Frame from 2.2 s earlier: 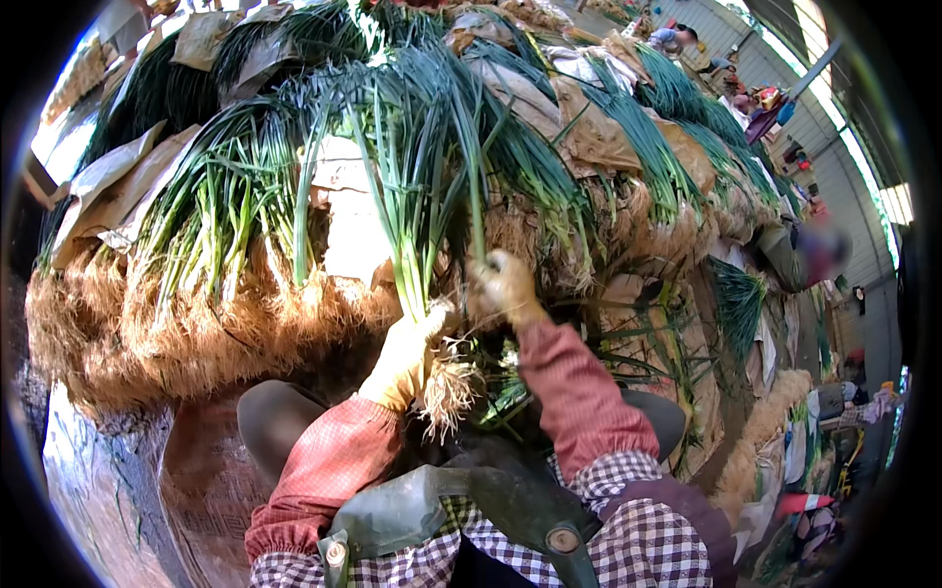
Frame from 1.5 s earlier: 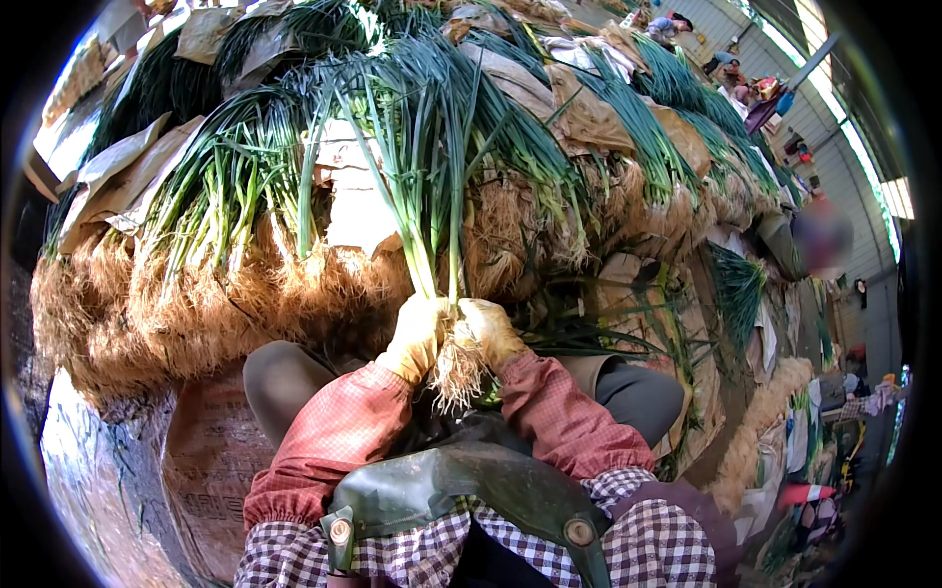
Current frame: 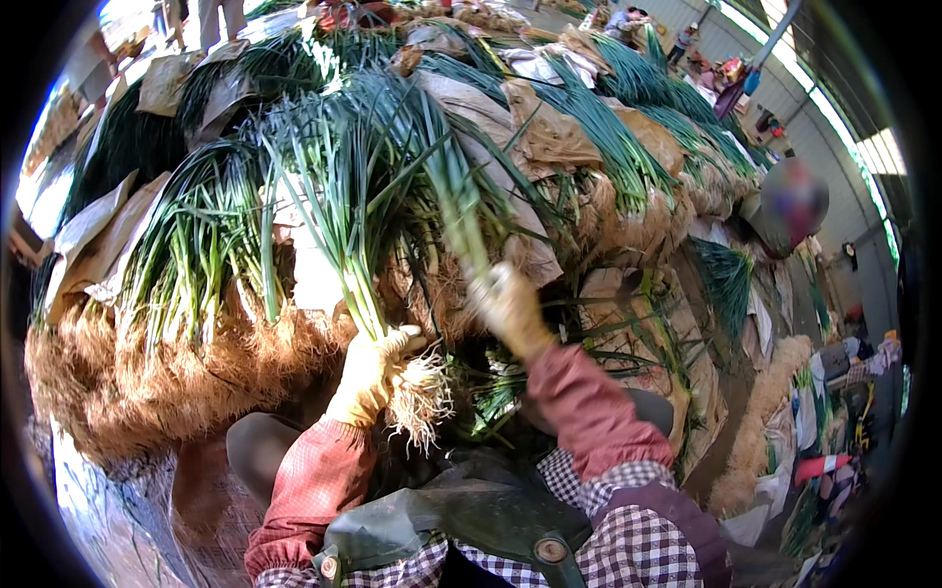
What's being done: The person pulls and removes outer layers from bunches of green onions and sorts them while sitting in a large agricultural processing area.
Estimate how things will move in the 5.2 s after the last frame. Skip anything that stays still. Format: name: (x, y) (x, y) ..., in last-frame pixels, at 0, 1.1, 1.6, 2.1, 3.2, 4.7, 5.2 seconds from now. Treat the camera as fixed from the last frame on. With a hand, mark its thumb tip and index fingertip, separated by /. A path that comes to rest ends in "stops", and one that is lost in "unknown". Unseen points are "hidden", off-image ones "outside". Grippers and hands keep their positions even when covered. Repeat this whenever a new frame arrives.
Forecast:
bunch of green onions: (350, 265) (386, 294) (373, 295) (374, 289) (406, 284) stops
left hand: (409, 331)/(415, 332) (429, 352)/(437, 343) (419, 353)/(418, 345) (410, 356)/(410, 349) (426, 355)/(436, 344) (454, 381)/(450, 377) (443, 382)/(443, 378)
right hand: (472, 281)/(488, 281) (451, 309)/(445, 306) (494, 255)/(502, 256) (411, 318)/(416, 328) (437, 315)/(425, 322) (439, 243)/(434, 216) (552, 98)/(553, 99)

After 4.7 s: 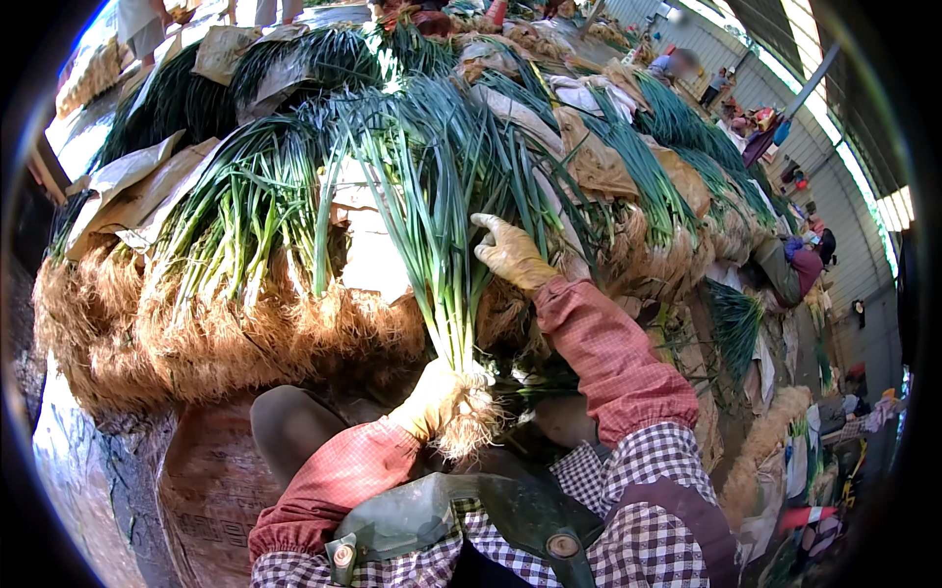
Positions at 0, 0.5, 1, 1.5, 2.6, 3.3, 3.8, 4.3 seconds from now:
bunch of green onions: (446, 279) (446, 278) (446, 280) (424, 282) (435, 289) (437, 290) (435, 294) (448, 283)
left hand: (483, 377)/(480, 373) (473, 377)/(474, 373) (464, 381)/(465, 374) (452, 360)/(457, 352) (455, 351)/(460, 349) (464, 364)/(463, 360) (466, 364)/(467, 354) (471, 337)/(472, 348)
right hand: (481, 249)/(478, 223) (597, 132)/(597, 132) (557, 151)/(557, 156) (507, 311)/(505, 319) (467, 344)/(464, 335) (471, 345)/(477, 345) (483, 359)/(488, 332) (462, 378)/(463, 371)

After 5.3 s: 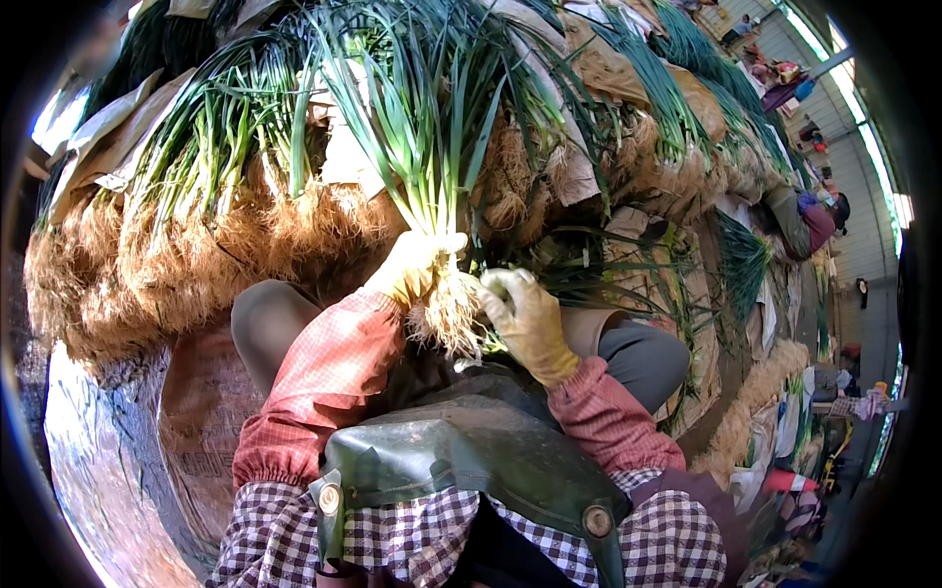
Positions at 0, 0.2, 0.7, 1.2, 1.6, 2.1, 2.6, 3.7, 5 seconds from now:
bunch of green onions: (428, 176) (426, 177) (413, 166) (406, 176) (423, 172) (438, 177) (373, 171) (345, 146) (398, 133)
left hand: (458, 237)/(459, 248) (451, 241)/(452, 243) (444, 238)/(450, 239) (441, 234)/(444, 225) (448, 236)/(458, 228) (474, 276)/(482, 276) (430, 259)/(436, 250) (388, 228)/(400, 226) (444, 210)/(439, 223)
right hand: (475, 299)/(486, 284) (439, 297)/(441, 286) (471, 171)/(477, 169) (455, 291)/(462, 273) (465, 281)/(462, 273) (474, 191)/(470, 178) (549, 147)/(578, 134) (521, 64)/(519, 72) (480, 159)/(461, 174)

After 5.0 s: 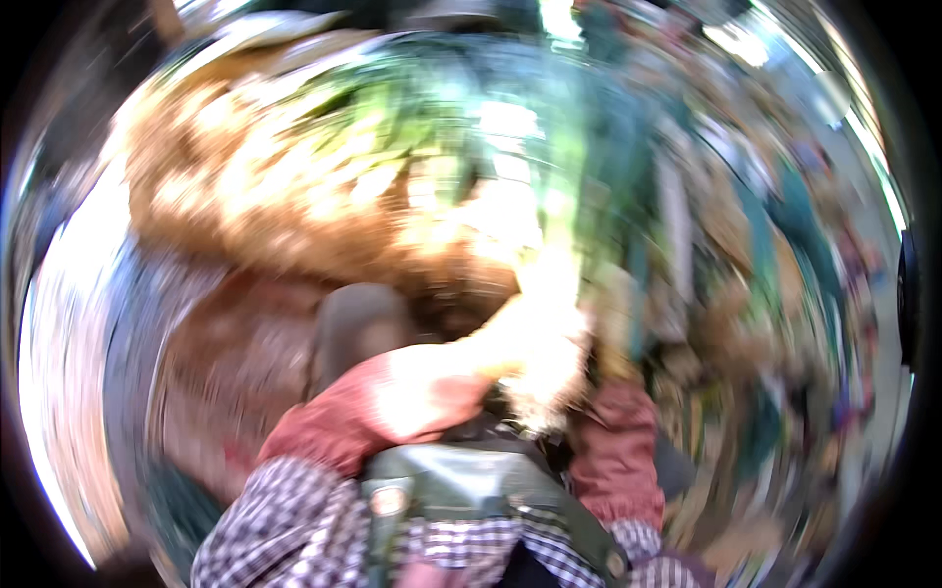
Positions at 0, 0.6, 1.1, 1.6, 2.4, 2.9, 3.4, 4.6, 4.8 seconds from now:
bunch of green onions: (559, 228) (536, 246) (558, 261) (545, 246) stops
long green onion leaf: hidden (601, 292) (611, 302) (563, 306) (567, 315) (702, 283) hidden hidden hidden
left hand: (568, 313)/(560, 323) (553, 326)/(557, 324) (559, 323)/(569, 318) (546, 322)/(549, 316) (546, 329)/(548, 308) (544, 329)/(543, 321) (546, 336)/(548, 330) (543, 329)/(546, 315) (544, 332)/(550, 316)
right hand: (608, 278)/(585, 282) (565, 297)/(563, 297) (587, 277)/(564, 278) (545, 423)/(549, 422) (568, 311)/(579, 317) (791, 252)/(777, 251) (638, 269)/(632, 275) (569, 289)/(579, 301) (555, 303)/(563, 314)

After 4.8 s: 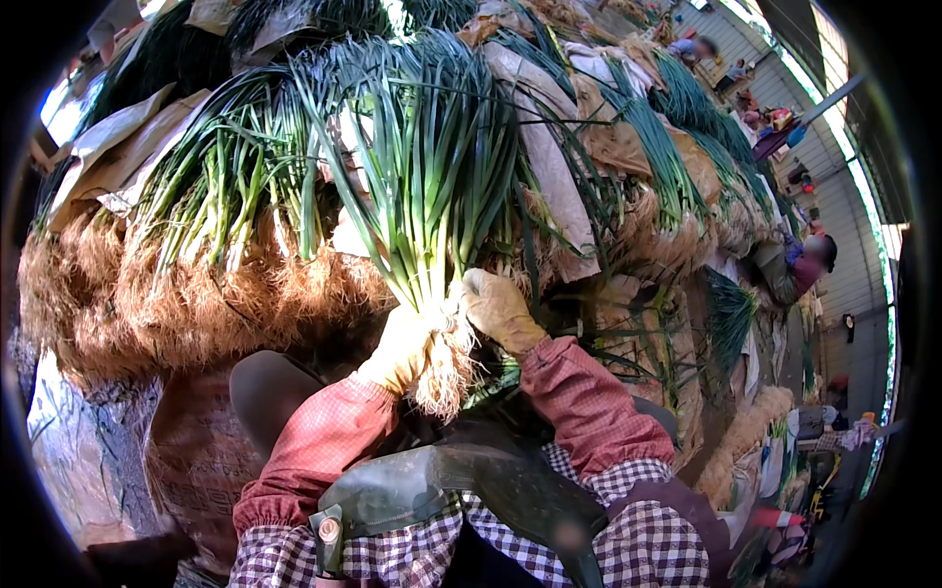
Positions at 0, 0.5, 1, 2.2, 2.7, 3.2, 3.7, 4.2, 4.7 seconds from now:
bunch of green onions: (424, 243) (408, 239) (396, 239) (410, 251) (416, 254) (420, 247) (411, 242) (558, 240) (558, 229)
left hand: (450, 321)/(450, 304) (443, 318)/(450, 310) (433, 317)/(439, 308) (428, 313)/(446, 311) (435, 319)/(440, 301) (434, 313)/(447, 304) (424, 321)/(440, 316) (540, 299)/(542, 320) (418, 291)/(411, 296)
right hand: (452, 289)/(465, 296) (457, 274)/(461, 286) (462, 240)/(462, 258) (527, 289)/(519, 299) (461, 326)/(458, 291) (601, 298)/(611, 285) (435, 287)/(439, 294) (576, 203)/(524, 181) (560, 202)/(555, 198)

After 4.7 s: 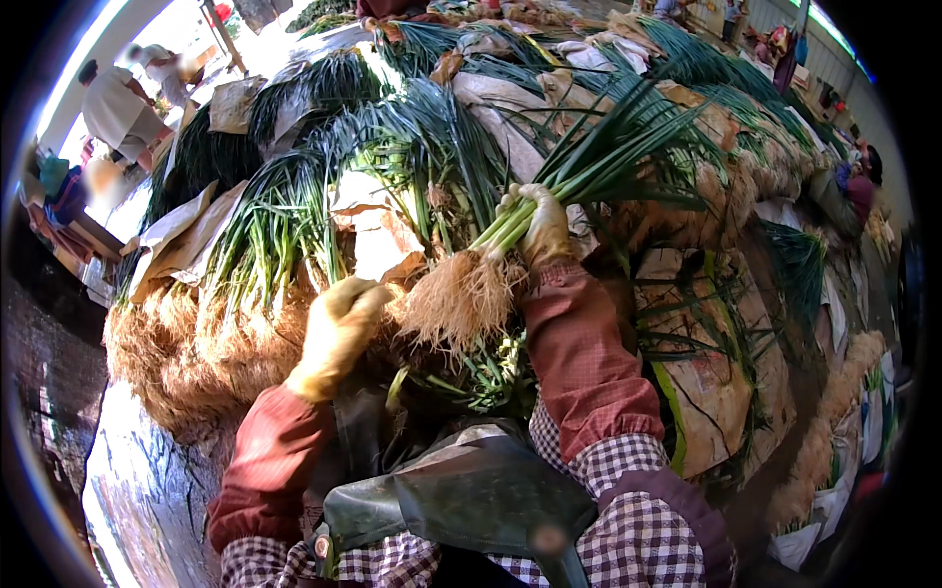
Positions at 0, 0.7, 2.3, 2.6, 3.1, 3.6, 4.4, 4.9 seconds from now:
bunch of green onions: (530, 213) (478, 230) (555, 183) (550, 190) (455, 177) (199, 216) outside outside
left hand: (385, 290)/(386, 296) (447, 311)/(426, 276) (411, 290)/(422, 281) (329, 263)/(319, 236) (451, 233)/(442, 215) (134, 325)/(126, 298) outside outside
right hand: (522, 188)/(518, 186) (450, 230)/(447, 233) (573, 146)/(563, 149) (560, 159)/(548, 161) (479, 189)/(432, 190) (443, 280)/(436, 289) (381, 269)/(382, 274) (393, 293)/(395, 299)

